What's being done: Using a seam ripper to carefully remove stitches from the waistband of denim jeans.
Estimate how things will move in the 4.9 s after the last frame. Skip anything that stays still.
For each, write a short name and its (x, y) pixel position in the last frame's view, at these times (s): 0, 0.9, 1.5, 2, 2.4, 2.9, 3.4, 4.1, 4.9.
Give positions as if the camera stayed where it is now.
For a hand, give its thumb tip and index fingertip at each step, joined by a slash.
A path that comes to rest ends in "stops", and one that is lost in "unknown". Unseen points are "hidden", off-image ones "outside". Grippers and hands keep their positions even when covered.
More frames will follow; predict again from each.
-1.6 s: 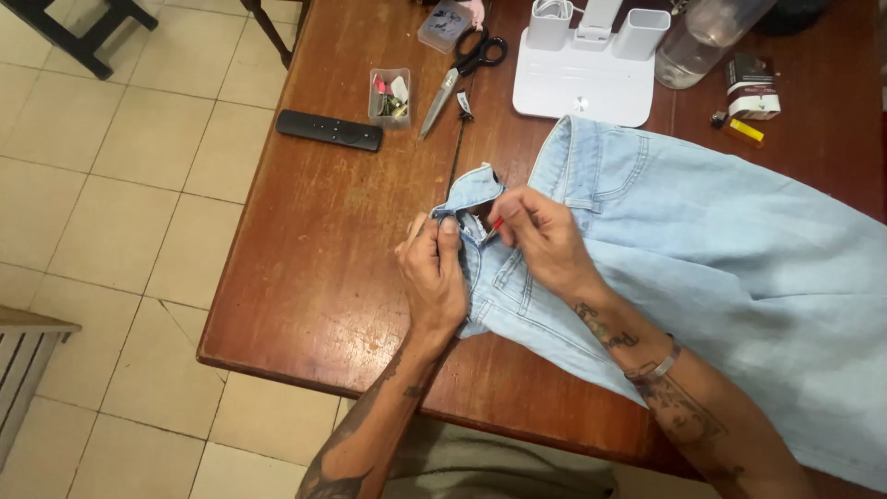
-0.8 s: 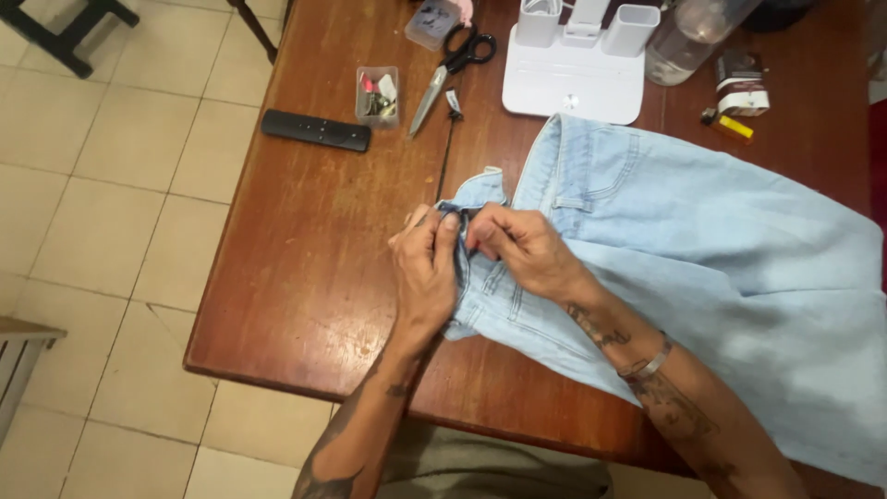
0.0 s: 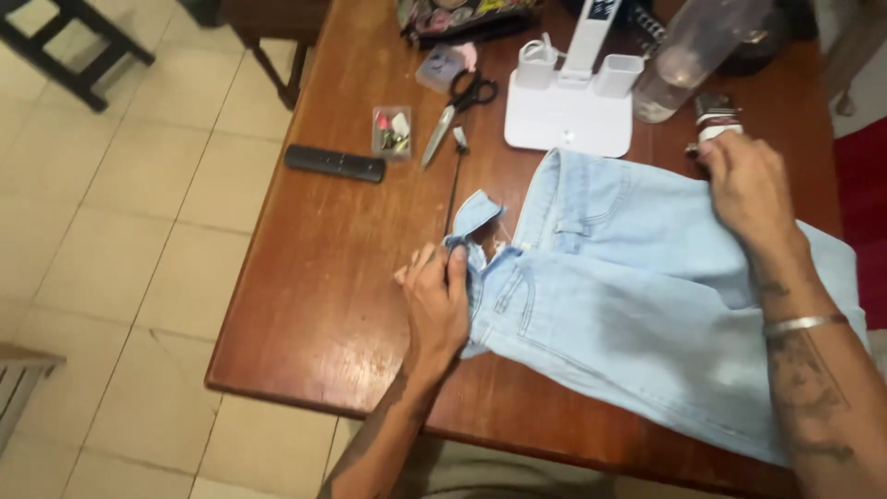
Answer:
light blue denim jeans: (651, 284) (637, 284) (619, 273) (635, 281) (647, 301) (656, 291) (657, 281) (651, 278) (640, 281)
red seam ripper: hidden hidden hidden hidden hidden (518, 247) (512, 266) (504, 266) (500, 268)
cigarette pack and yellow lighter: (718, 119) (715, 127) (684, 48) outside hidden hidden hidden hidden hidden
left hand: (456, 251)/(455, 277) (456, 250)/(457, 279) (458, 251)/(458, 281) (495, 297)/(454, 305) (495, 325)/(452, 327) (490, 293)/(467, 299) (482, 284)/(469, 292) (463, 274)/(462, 297) (456, 276)/(461, 301)
right hand: (704, 146)/(713, 156) (697, 140)/(745, 125) (735, 31)/(751, 40) (852, 134)/(773, 184) (615, 278)/(585, 285) (522, 245)/(505, 239) (509, 270)/(500, 264) (505, 263)/(490, 266) (499, 270)/(490, 273)

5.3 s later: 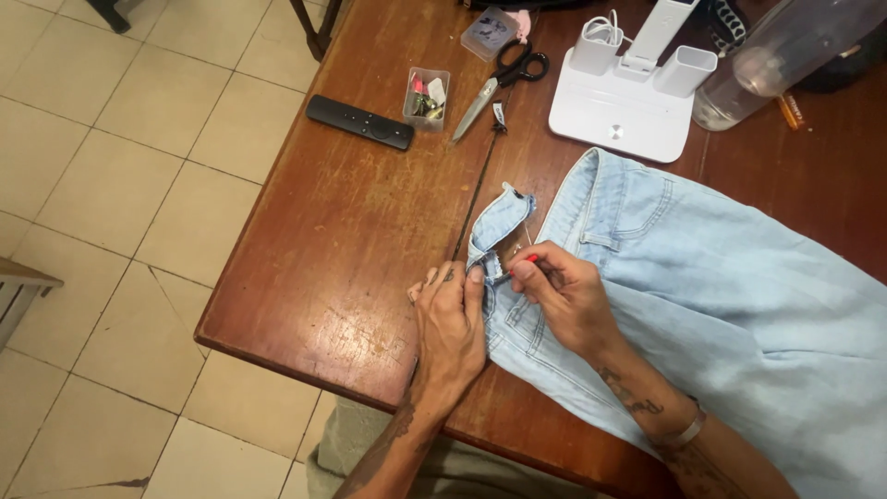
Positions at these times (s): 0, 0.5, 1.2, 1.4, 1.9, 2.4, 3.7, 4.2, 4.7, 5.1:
light blue denim jeans: (679, 308) (679, 306) (678, 303) (677, 304) (675, 305) (674, 307) (679, 304) (704, 314) (712, 316) (713, 313)
red seam ripper: (523, 263) (556, 226) (521, 252) (520, 252) (512, 259) (512, 258) (487, 270) (568, 217) (573, 226) (565, 238)
left hand: (474, 268)/(473, 295) (476, 268)/(476, 291) (472, 269)/(471, 296) (471, 269)/(472, 296) (471, 269)/(471, 297) (457, 268)/(460, 298) (458, 273)/(461, 303) (519, 285)/(481, 292) (533, 286)/(498, 284) (525, 272)/(503, 287)
right hand: (519, 262)/(511, 266) (534, 230)/(536, 240) (504, 256)/(506, 262) (504, 254)/(505, 259) (497, 262)/(496, 275) (500, 255)/(497, 274) (480, 282)/(487, 290) (553, 208)/(549, 212) (570, 223)/(557, 212) (560, 238)/(555, 229)

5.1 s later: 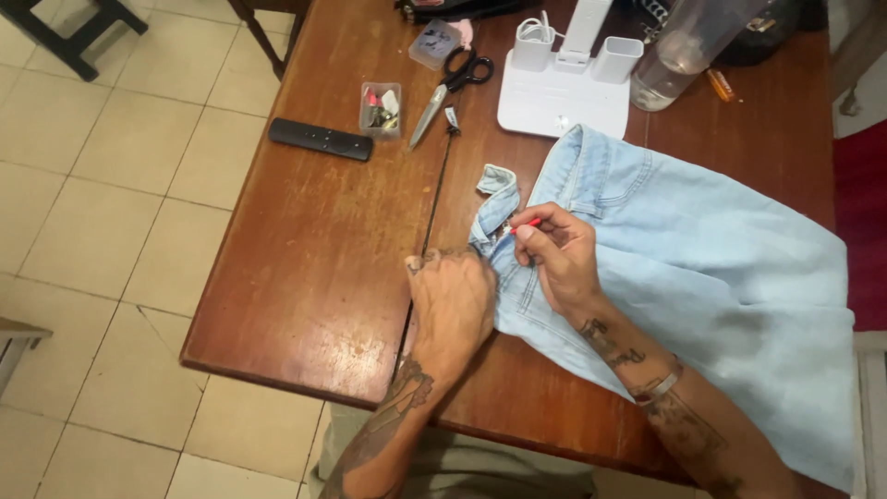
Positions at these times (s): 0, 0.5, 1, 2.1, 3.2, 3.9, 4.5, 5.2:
light blue denim jeans: (665, 277) (662, 268) (657, 265) (652, 272) (654, 268) (654, 265) (654, 268) (652, 261)
red seam ripper: (524, 225) (510, 228) (504, 240) (499, 247) (492, 249) (496, 235) (497, 236) (482, 250)
left hand: (491, 261)/(473, 278) (468, 248)/(465, 274) (461, 252)/(460, 280) (459, 247)/(459, 282) (456, 252)/(458, 281) (449, 252)/(453, 281) stops
right hand: (519, 225)/(515, 218) (508, 228)/(499, 226) (499, 236)/(492, 238) (499, 221)/(499, 230) (479, 247)/(480, 255) (487, 232)/(482, 242) (486, 234)/(481, 242) (479, 246)/(481, 263)

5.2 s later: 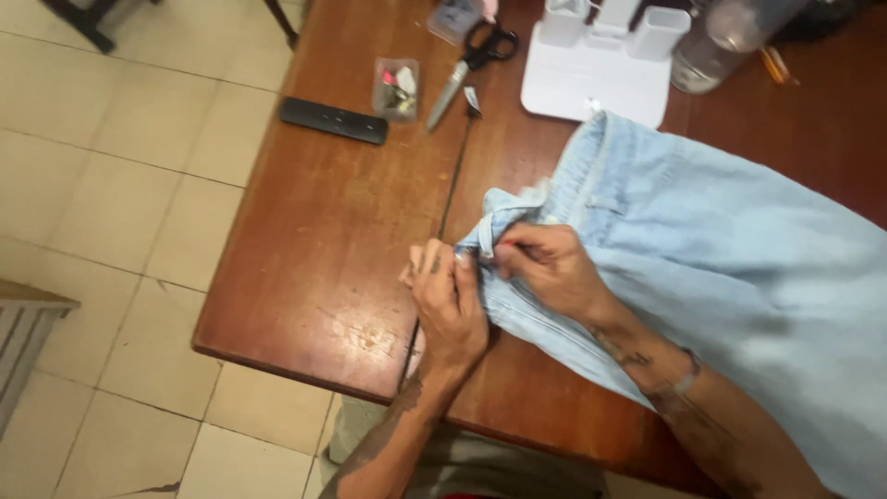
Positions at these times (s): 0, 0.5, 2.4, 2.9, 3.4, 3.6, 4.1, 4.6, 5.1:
light blue denim jeans: (690, 273) (703, 294) outside outside outside (673, 368) (659, 355) (680, 332) (675, 320)
red seam ripper: (500, 249) (621, 203) hidden hidden hidden hidden (582, 179) (591, 143) (556, 173)
left hand: (461, 256)/(465, 288) (490, 296)/(447, 260) (754, 395)/(721, 359) outside outside (475, 474)/(472, 463) (491, 203)/(437, 222) (484, 165)/(489, 182) (508, 186)/(480, 207)
right hand: (498, 246)/(500, 263) (599, 201)/(591, 183) unknown

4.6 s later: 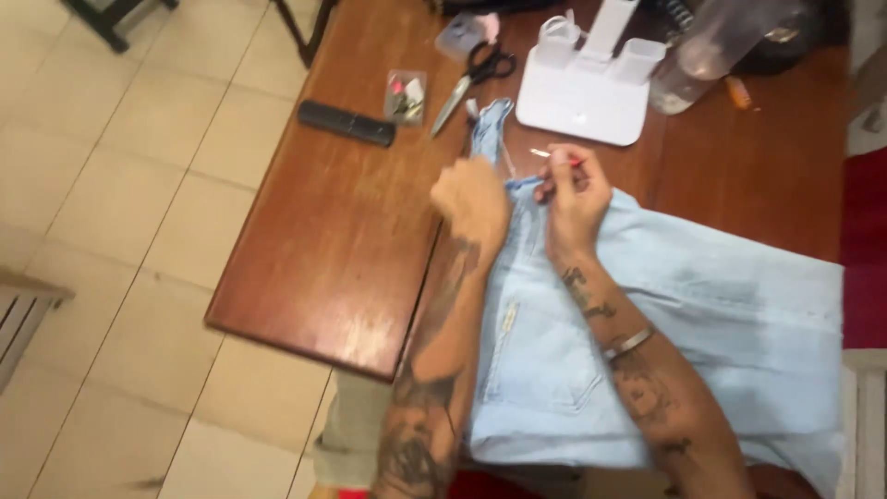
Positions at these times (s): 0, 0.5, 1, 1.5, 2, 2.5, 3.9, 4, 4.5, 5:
light blue denim jeans: (644, 333) (638, 319) (620, 299) (618, 286) (613, 291) (608, 291) (620, 303) (623, 309) (622, 300) (621, 299)
red seam ripper: (565, 161) (534, 186) (506, 203) (507, 191) (504, 195) (492, 199) (533, 156) (535, 155) (502, 191) (497, 196)
left hand: (471, 177)/(475, 193) (492, 196)/(467, 216) (460, 159)/(458, 196) (450, 159)/(456, 195) (435, 166)/(448, 202) (427, 170)/(444, 208) (481, 194)/(454, 222) (477, 200)/(457, 223) (464, 189)/(459, 204) (450, 195)/(449, 204)
right hand: (554, 156)/(548, 152) (520, 186)/(522, 176) (501, 200)/(491, 200) (516, 180)/(508, 187) (495, 195)/(491, 201) (489, 193)/(481, 201) (526, 162)/(520, 162) (528, 154)/(521, 150) (503, 184)/(496, 193) (493, 191)/(488, 203)

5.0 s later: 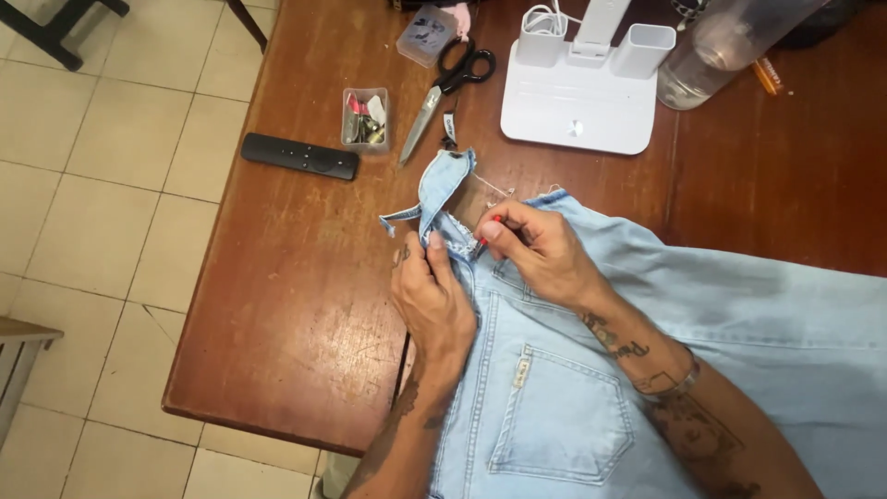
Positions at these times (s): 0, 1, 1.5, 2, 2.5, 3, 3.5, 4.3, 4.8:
red seam ripper: (488, 230) (472, 243) (468, 255) (522, 187) (507, 223) (488, 237) (484, 241) (469, 258) (478, 248)
left hand: (431, 234)/(432, 239) (432, 229)/(438, 255) (425, 228)/(430, 251) (495, 256)/(458, 278) (462, 242)/(458, 261) (446, 241)/(451, 260) (443, 238)/(447, 262) (445, 235)/(448, 263) (433, 238)/(440, 263)
right hand: (482, 225)/(478, 238) (467, 221)/(469, 251) (471, 227)/(473, 254) (510, 186)/(502, 188) (500, 222)/(494, 212) (490, 221)/(484, 230) (488, 223)/(479, 239) (469, 238)/(471, 264) (486, 221)/(476, 245)

